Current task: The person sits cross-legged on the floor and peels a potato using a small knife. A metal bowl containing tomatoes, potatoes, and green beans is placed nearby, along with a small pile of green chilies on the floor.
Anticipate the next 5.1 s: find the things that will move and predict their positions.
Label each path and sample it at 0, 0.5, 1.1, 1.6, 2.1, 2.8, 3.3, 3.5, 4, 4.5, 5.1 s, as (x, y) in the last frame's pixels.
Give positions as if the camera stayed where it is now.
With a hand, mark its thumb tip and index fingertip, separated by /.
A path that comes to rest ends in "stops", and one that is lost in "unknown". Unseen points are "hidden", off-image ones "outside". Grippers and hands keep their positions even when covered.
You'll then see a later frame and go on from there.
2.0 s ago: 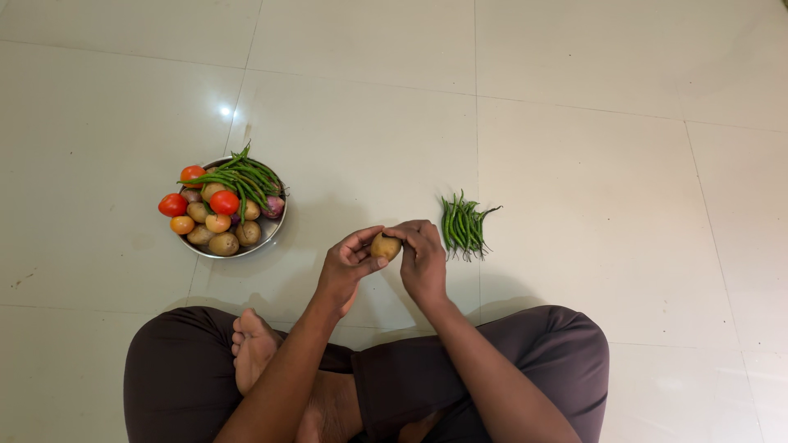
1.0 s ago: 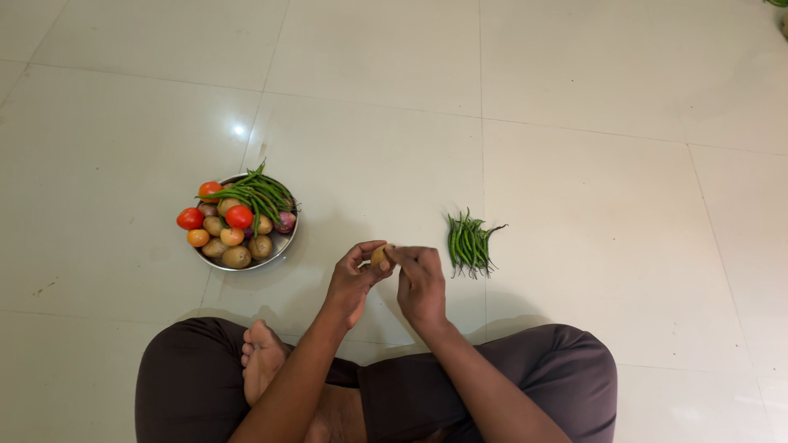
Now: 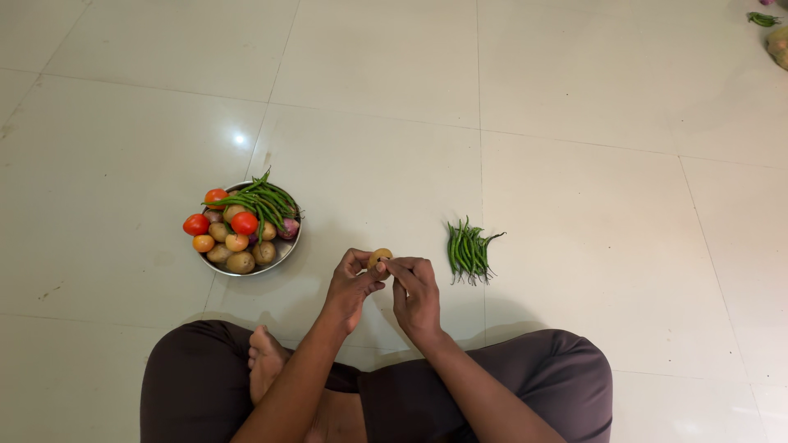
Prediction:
left hand: (384, 262)/(374, 259) (396, 282)/(393, 254) (393, 283)/(392, 250) (386, 268)/(383, 244) (392, 277)/(389, 247) (389, 272)/(383, 246) (391, 275)/(385, 247) (390, 276)/(382, 247) (383, 265)/(374, 240) (390, 268)/(390, 252) (395, 273)/(391, 253)
right hand: (399, 274)/(385, 260) (410, 263)/(397, 251) (412, 260)/(397, 249) (401, 266)/(391, 251) (404, 266)/(394, 250) (400, 273)/(387, 260) (406, 269)/(393, 252) (403, 270)/(391, 254) (403, 269)/(389, 255) (410, 265)/(394, 250) (410, 261)/(395, 247)

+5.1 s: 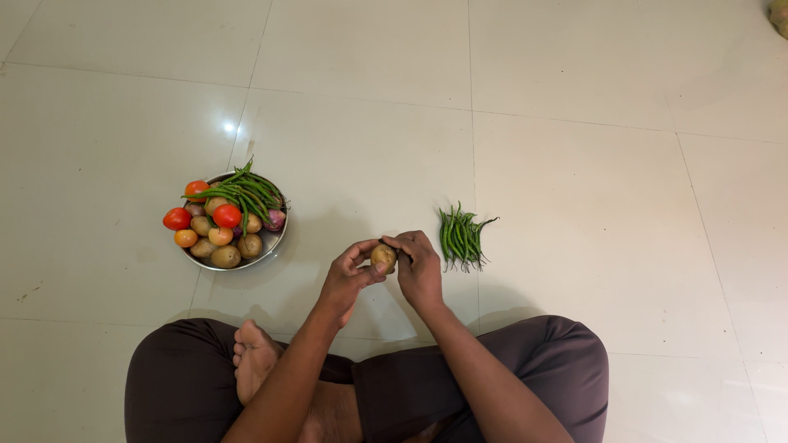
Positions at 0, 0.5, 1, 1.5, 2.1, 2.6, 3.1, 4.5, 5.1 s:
small black-handled knife: hidden hidden (382, 250) (389, 251) (397, 252) (392, 249) hidden (402, 258) hidden

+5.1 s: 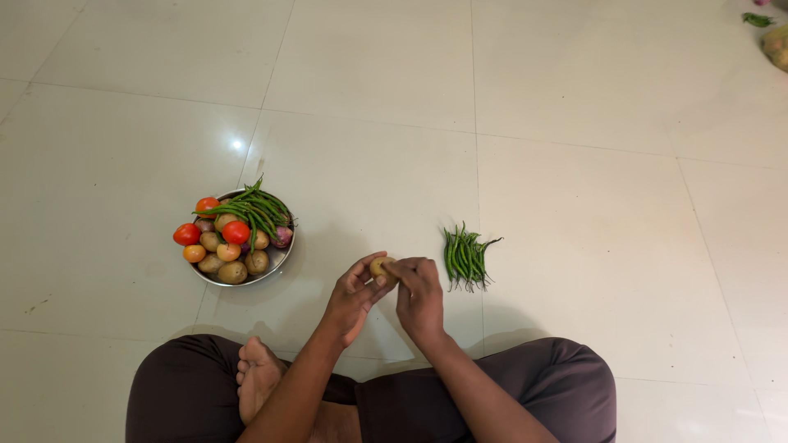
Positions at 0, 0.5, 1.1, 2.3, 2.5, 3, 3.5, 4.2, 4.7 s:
small brown potato: (382, 268) (388, 274) (382, 268) (387, 276) (388, 281) (368, 257) (385, 274) (390, 274) (392, 273)
left hand: (385, 278)/(386, 254) (388, 281)/(390, 260) (383, 271)/(385, 258) (392, 291)/(389, 259) (391, 296)/(394, 263) (370, 266)/(365, 245) (389, 279)/(386, 259) (394, 289)/(389, 259) (394, 292)/(392, 256)
right hand: (404, 279)/(388, 265) (407, 275)/(390, 261) (404, 274)/(390, 260) (409, 274)/(391, 259) (408, 276)/(388, 264) (407, 270)/(392, 261) (407, 274)/(390, 257) (410, 267)/(393, 253) (416, 265)/(398, 252)

